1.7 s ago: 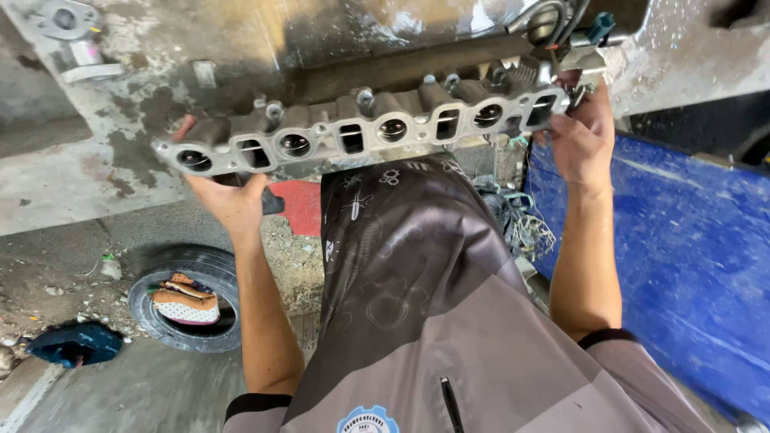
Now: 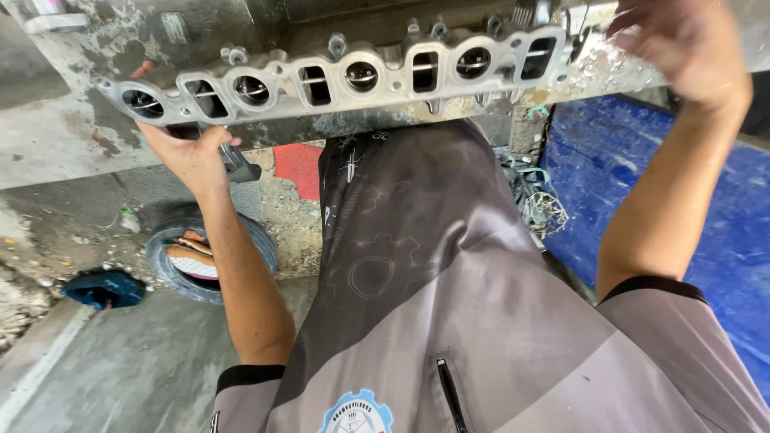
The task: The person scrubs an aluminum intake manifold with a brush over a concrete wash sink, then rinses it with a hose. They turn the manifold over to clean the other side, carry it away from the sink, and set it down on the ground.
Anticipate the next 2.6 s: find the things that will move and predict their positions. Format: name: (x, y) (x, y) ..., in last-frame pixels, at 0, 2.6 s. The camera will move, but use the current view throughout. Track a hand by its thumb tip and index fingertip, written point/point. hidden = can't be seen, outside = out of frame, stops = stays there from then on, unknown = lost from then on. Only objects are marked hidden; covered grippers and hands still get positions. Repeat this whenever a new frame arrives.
aluminum intake manifold: (343, 75) outside
right hand: (595, 74)/(592, 20) outside

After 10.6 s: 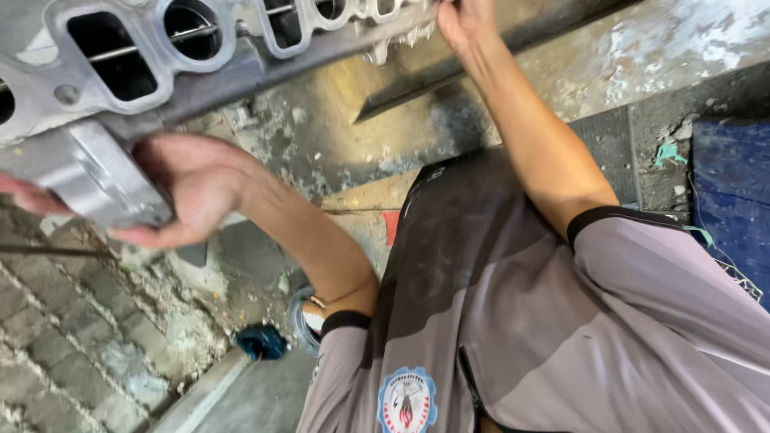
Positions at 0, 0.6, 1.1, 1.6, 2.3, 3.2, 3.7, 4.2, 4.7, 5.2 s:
aluminum intake manifold: (247, 48) (281, 32) (312, 40) (307, 65) (294, 60) (298, 47) (325, 32) (324, 20) (336, 29) (322, 39)
left hand: (118, 218)/(58, 186) (169, 142)/(153, 152) (187, 135)/(180, 146) (202, 157)/(195, 163) (185, 166)/(173, 171) (172, 165)/(154, 170) (184, 159)/(168, 157) (183, 148)/(169, 149) (196, 142)/(190, 147) (179, 157)/(166, 160)

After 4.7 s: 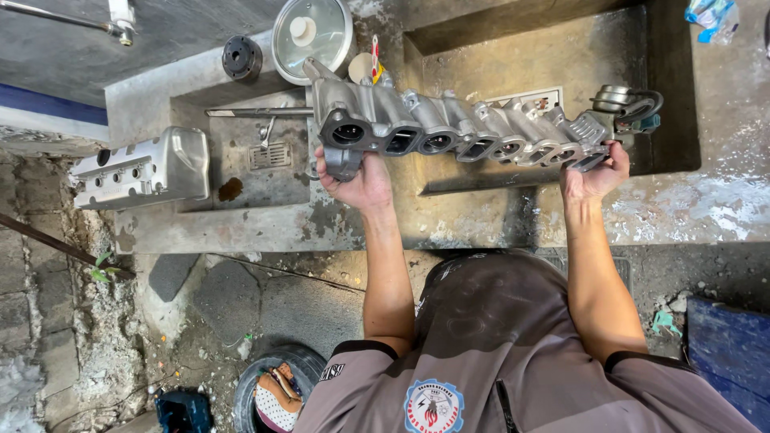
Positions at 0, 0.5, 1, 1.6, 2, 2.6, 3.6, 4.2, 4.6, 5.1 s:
aluminum intake manifold: (457, 130) (444, 133) (430, 140) (419, 189) (424, 198) (417, 205) (410, 208) (407, 206) (409, 199) (411, 191)
left hand: (322, 168)/(314, 169) (306, 173)/(296, 172) (290, 180)/(279, 181) (313, 233)/(305, 221) (322, 246)/(315, 235) (314, 259)/(305, 248) (309, 262)/(287, 263) (331, 243)/(324, 230) (333, 237)/(326, 220) (325, 230)/(313, 208)
right hand: (618, 140)/(613, 132) (618, 139)/(612, 139) (592, 139)/(592, 134) (549, 175)/(563, 164) (560, 178)/(560, 167) (545, 181)/(552, 171) (551, 197)/(566, 183) (550, 193)/(563, 184) (549, 183)/(561, 174) (549, 176)/(562, 157)

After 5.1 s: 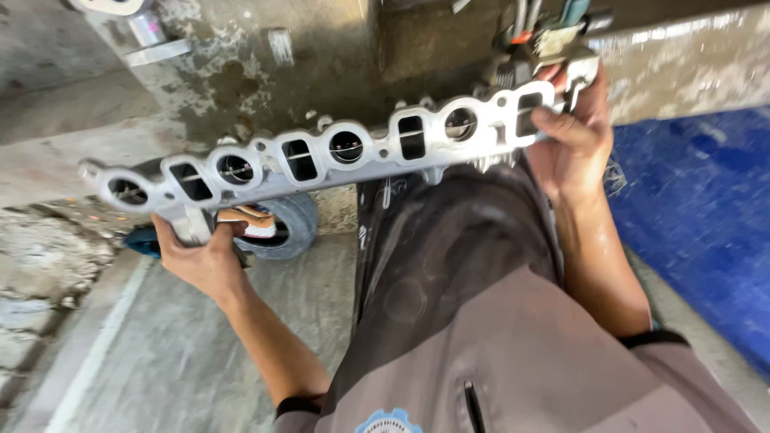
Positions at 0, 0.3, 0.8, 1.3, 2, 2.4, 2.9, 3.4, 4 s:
aluminum intake manifold: (325, 156) (230, 186) (365, 264) (381, 190) (391, 159) (426, 117) (532, 106) (622, 92) (760, 96)
left hand: (217, 222)/(175, 196) (73, 267)/outside outside (138, 287)/(23, 252) (220, 204)/(162, 172) (222, 147)/(114, 106) (302, 94)/(168, 52) (401, 89)/(327, 60) (506, 155)/(460, 165)
right hand: (540, 115)/(567, 67) (630, 103)/(712, 20) outside (606, 159)/(654, 100) (601, 161)/(648, 112) (671, 148)/outside (769, 180)/outside outside outside

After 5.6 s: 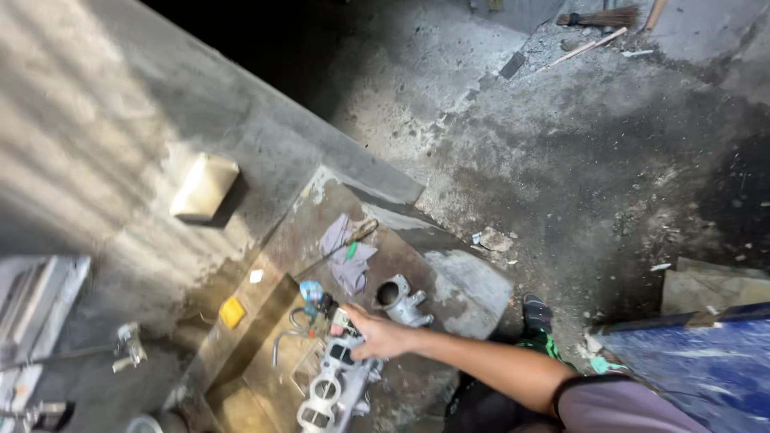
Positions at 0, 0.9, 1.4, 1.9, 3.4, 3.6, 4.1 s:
aluminum intake manifold: (322, 423) (361, 407) (322, 407) (336, 329) (488, 181) (471, 160) (538, 124)
right hand: (356, 357)/(337, 312) (370, 378)/(350, 326) (395, 267)/(382, 233) (451, 220)/(448, 173) (565, 108)/(555, 87) (558, 74)/(545, 55) (661, 48)/(675, 11)

